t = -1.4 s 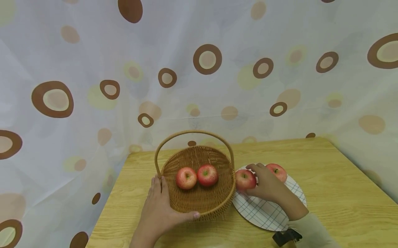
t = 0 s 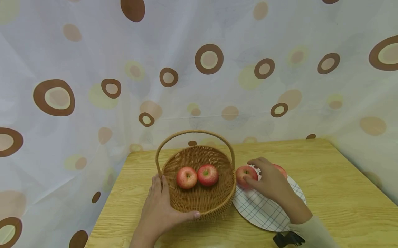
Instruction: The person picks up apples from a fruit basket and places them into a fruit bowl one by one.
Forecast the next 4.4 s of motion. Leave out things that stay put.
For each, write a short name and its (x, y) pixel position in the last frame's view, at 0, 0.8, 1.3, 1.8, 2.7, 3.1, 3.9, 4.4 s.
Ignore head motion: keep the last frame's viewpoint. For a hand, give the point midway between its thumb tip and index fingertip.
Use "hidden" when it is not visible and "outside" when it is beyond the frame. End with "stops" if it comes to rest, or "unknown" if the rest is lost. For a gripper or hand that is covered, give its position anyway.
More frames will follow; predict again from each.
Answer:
right hand: (248, 169) (239, 175) (237, 176) (230, 178) (221, 181) (219, 181) (216, 182) (214, 180)

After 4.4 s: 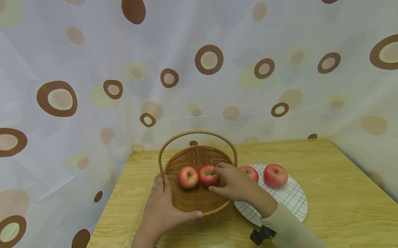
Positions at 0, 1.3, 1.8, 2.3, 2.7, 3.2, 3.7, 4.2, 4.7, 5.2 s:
red apple: (210, 176) (210, 176) (210, 176) (209, 176) (209, 175) (209, 175) (209, 176) (209, 177) (209, 180) (209, 184)
right hand: (214, 180) (209, 176) (208, 175) (207, 174) (207, 174) (209, 172) (209, 173) (210, 175) (210, 177) (210, 183)

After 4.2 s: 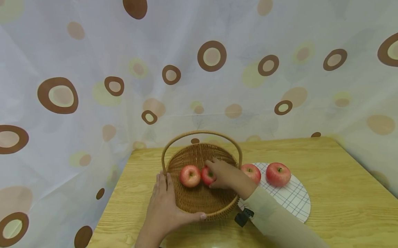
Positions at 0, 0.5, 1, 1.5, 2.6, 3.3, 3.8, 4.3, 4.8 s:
red apple: (211, 176) (211, 178) (211, 183) (210, 190) (207, 196) (206, 188) (209, 185) (213, 182) (216, 181)
right hand: (212, 173) (212, 176) (212, 181) (211, 187) (209, 194) (207, 187) (209, 184) (213, 181) (215, 180)

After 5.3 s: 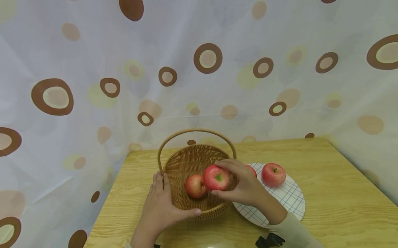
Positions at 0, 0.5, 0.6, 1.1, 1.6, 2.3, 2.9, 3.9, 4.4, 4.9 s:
red apple: (217, 178) (224, 179) (225, 179) (230, 177) (234, 177) (241, 178) (249, 179) (259, 184) (263, 188) (267, 192)
right hand: (217, 177) (224, 177) (226, 177) (231, 176) (235, 176) (242, 176) (249, 178) (258, 183) (262, 186) (264, 189)

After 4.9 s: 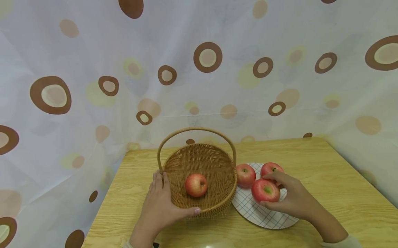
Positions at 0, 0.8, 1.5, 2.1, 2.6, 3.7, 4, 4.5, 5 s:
red apple: (266, 192) (272, 195) (276, 195) stops
right hand: (263, 189) (267, 190) (269, 192) (270, 194) (270, 191) (270, 188) (267, 188) (264, 188) (261, 188)

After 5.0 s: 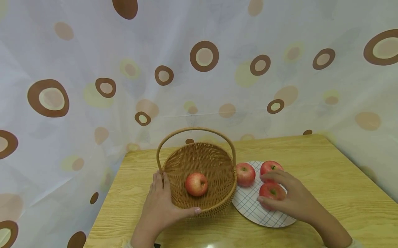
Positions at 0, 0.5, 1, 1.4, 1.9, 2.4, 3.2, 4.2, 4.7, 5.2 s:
right hand: (260, 187) (254, 187) (249, 188) (245, 189) (240, 190) (237, 188) (230, 189) (216, 189) (211, 189) (209, 187)

